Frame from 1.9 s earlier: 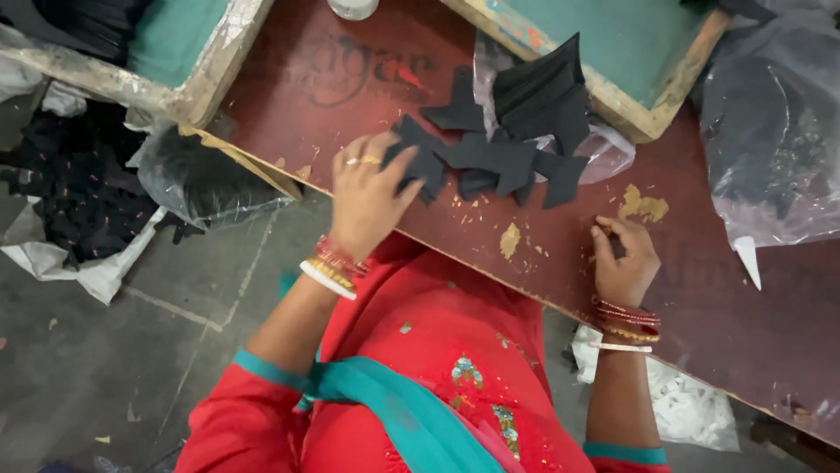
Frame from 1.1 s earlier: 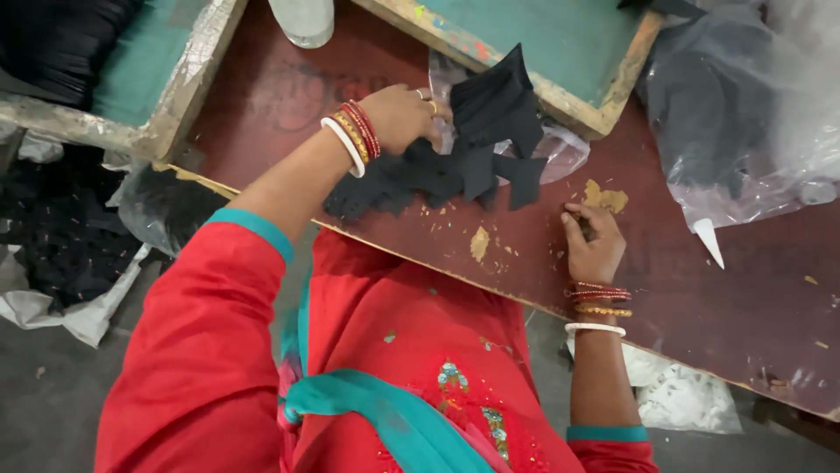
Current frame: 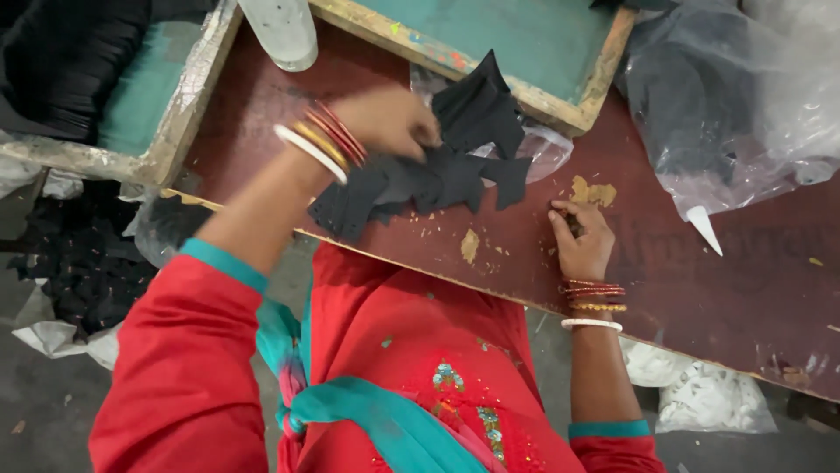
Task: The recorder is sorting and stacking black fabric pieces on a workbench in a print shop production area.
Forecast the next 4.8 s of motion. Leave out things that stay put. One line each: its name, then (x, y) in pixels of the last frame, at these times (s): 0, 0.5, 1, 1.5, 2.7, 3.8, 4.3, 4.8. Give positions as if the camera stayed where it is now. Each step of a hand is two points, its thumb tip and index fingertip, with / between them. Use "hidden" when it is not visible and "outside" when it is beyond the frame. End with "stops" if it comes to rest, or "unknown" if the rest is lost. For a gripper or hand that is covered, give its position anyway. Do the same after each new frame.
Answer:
white plastic bottle: (280, 29) (280, 29) (280, 29) hidden hidden (337, 66) (367, 123) (412, 108)
small pile of black fabric pieces: (354, 197) (354, 197) (354, 197) (354, 197) (328, 171) (243, 153) stops
small dark hand tool: (571, 222) (570, 219) (562, 220) hidden (540, 255) (548, 217) (495, 163) (540, 126)
black fabric piece: (427, 168) (451, 214) (465, 221) (465, 225) hidden hidden hidden hidden
left hand: (416, 158)/(431, 140) (369, 172)/(374, 154) (434, 216)/(429, 207) (455, 236)/(454, 219) (368, 200)/(371, 175) (377, 91)/(339, 22) (395, 151)/(434, 111) (430, 136)/(462, 80)
right hand: (555, 213)/(560, 203) (553, 210)/(558, 200) (545, 212)/(550, 203) (475, 215)/(471, 206) (525, 248)/(527, 237) (524, 215)/(525, 200) (487, 170)/(485, 155) (530, 125)/(533, 108)

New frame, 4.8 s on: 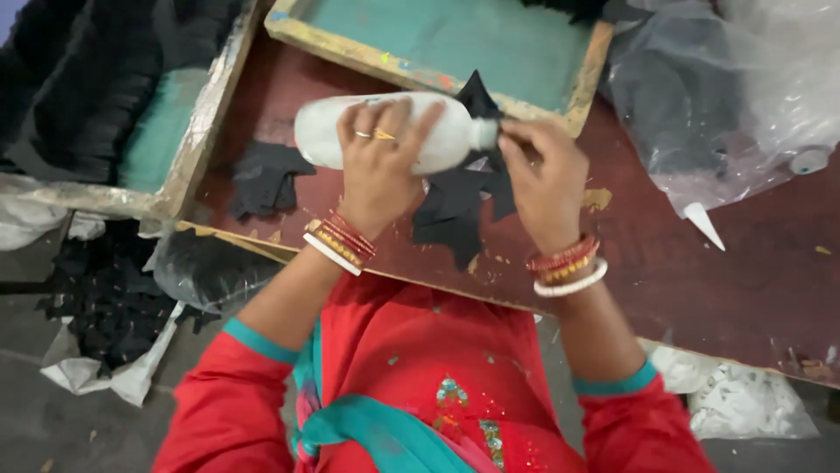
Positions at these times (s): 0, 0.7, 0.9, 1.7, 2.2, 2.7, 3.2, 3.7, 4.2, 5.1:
white plastic bottle: (391, 131) (307, 102) stops
small dark hand tool: (514, 138) (535, 191) (539, 200) (522, 229) (512, 246) (514, 251) (515, 255) (521, 254) (505, 241) hidden
black fabric piece: (453, 233) (453, 233) (453, 233) (441, 244) (373, 216) (366, 211) (373, 206) (295, 182) (275, 167) hidden
black fabric piece: hidden hidden hidden hidden (443, 239) (438, 233) (375, 208) (296, 183) (274, 169) (274, 169)
black fabric piece: hidden hidden hidden hidden hidden hidden (430, 200) (430, 200) (449, 213) (369, 209)
left hand: (414, 155)/(437, 102) (405, 142)/(404, 104) (411, 188)/(433, 164) (430, 251)/(427, 225) (378, 242)/(358, 218) (422, 250)/(420, 232) (364, 233)/(348, 213) (293, 220)/(271, 208) (433, 232)/(426, 212) (392, 241)/(375, 214)
right hand: (505, 138)/(506, 122) (516, 189)/(516, 178) (520, 199)/(520, 188) (456, 236)/(446, 224) (493, 242)/(490, 230) (452, 258)/(444, 250) (498, 250)/(494, 236) (503, 246)/(501, 235) (491, 234)/(487, 222) (493, 243)/(490, 233)

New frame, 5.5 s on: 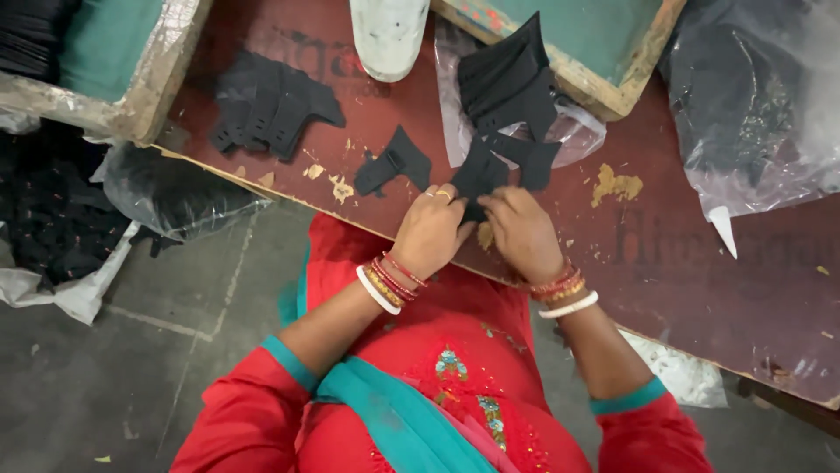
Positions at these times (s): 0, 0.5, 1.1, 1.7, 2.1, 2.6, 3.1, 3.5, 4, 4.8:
black fabric piece: (396, 160) (396, 160) (396, 160) (396, 160) (396, 160) (417, 166) (292, 112) hidden hidden hidden
black fabric piece: (534, 159) (534, 159) (534, 159) (534, 159) (534, 159) (534, 159) (534, 159) (540, 179) (521, 201) (523, 234)
left hand: (471, 226)/(461, 209) (452, 200)/(431, 167) (476, 218)/(466, 202) (474, 196)/(462, 182) (426, 189)/(410, 175) (392, 182)/(392, 156) (390, 175)/(387, 136) (511, 174)/(524, 164) (496, 221)/(499, 203) (492, 203)/(496, 182)
right hand: (488, 214)/(483, 200) (515, 223)/(512, 210) (507, 226)/(501, 213) (482, 167)/(477, 157) (539, 218)/(538, 205) (558, 218)/(560, 207) (559, 211)/(561, 202) (570, 214)/(572, 201) (527, 223)/(523, 211) (534, 189)/(530, 177)

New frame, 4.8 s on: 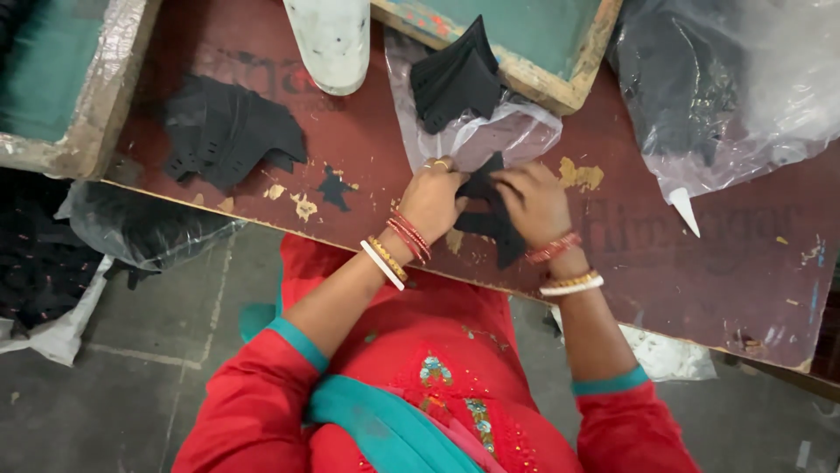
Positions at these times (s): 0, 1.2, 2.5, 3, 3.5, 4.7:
black fabric piece: (499, 234) (499, 234) (499, 234) (499, 234) (502, 228) (495, 284)
left hand: (465, 201)/(466, 180) (470, 193)/(461, 180) (462, 174)/(448, 145) (461, 169)/(443, 144) (479, 234)/(483, 190) (476, 274)/(501, 254)
right hand: (504, 184)/(499, 172) (494, 188)/(484, 176) (570, 211)/(572, 200) (571, 212)/(574, 201) stops

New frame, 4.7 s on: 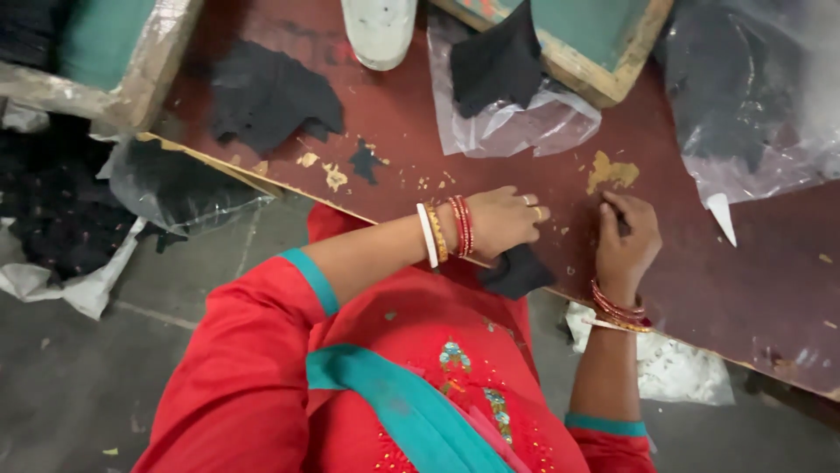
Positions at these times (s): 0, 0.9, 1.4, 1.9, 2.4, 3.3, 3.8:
thick stack of black fabric pieces: (496, 64) (496, 64) (505, 62) (505, 77) (483, 119) (453, 125) (453, 125)
black fabric piece: (516, 271) (245, 87) (233, 82) stops
black fabric piece: hidden hidden hidden hidden hidden (449, 224) (357, 164)
left hand: (496, 259)/(524, 241) (248, 121)/(213, 93) (506, 94)/(469, 25) (499, 121)/(478, 64) (495, 168)/(478, 100) (445, 236)/(446, 207) (415, 218)/(398, 169)
right hand: (606, 208)/(609, 197) (601, 205)/(605, 197) (607, 204)/(611, 193) (605, 203)/(611, 193) (602, 202)/(608, 190) (468, 222)/(461, 208) (518, 223)/(514, 209)

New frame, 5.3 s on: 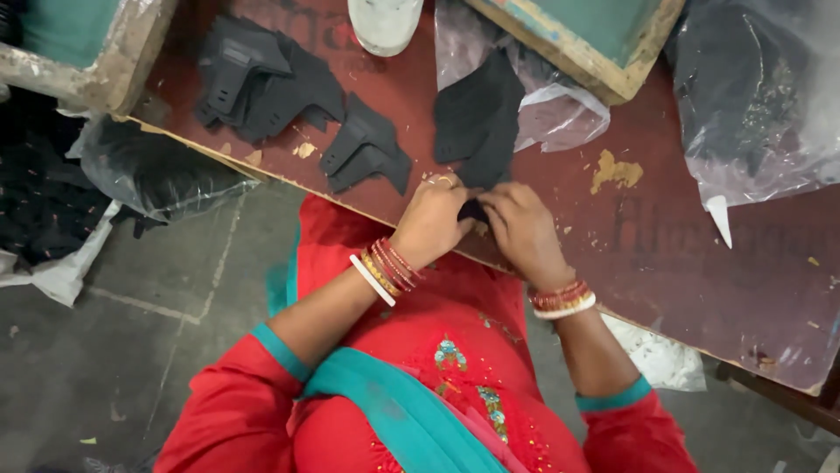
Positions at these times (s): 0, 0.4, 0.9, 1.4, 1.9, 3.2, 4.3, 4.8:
left hand: (470, 222)/(474, 196) (475, 211)/(473, 193) (467, 195)/(466, 173) (469, 193)/(461, 163) (426, 207)/(427, 185) (477, 223)/(477, 201) (504, 211)/(502, 190) (424, 190)/(404, 161)
right hand: (489, 210)/(485, 198) (507, 233)/(502, 221) (494, 185)/(487, 172) (572, 200)/(572, 188) (582, 206)/(586, 195) (515, 244)/(509, 231) (554, 166)/(551, 157) unknown

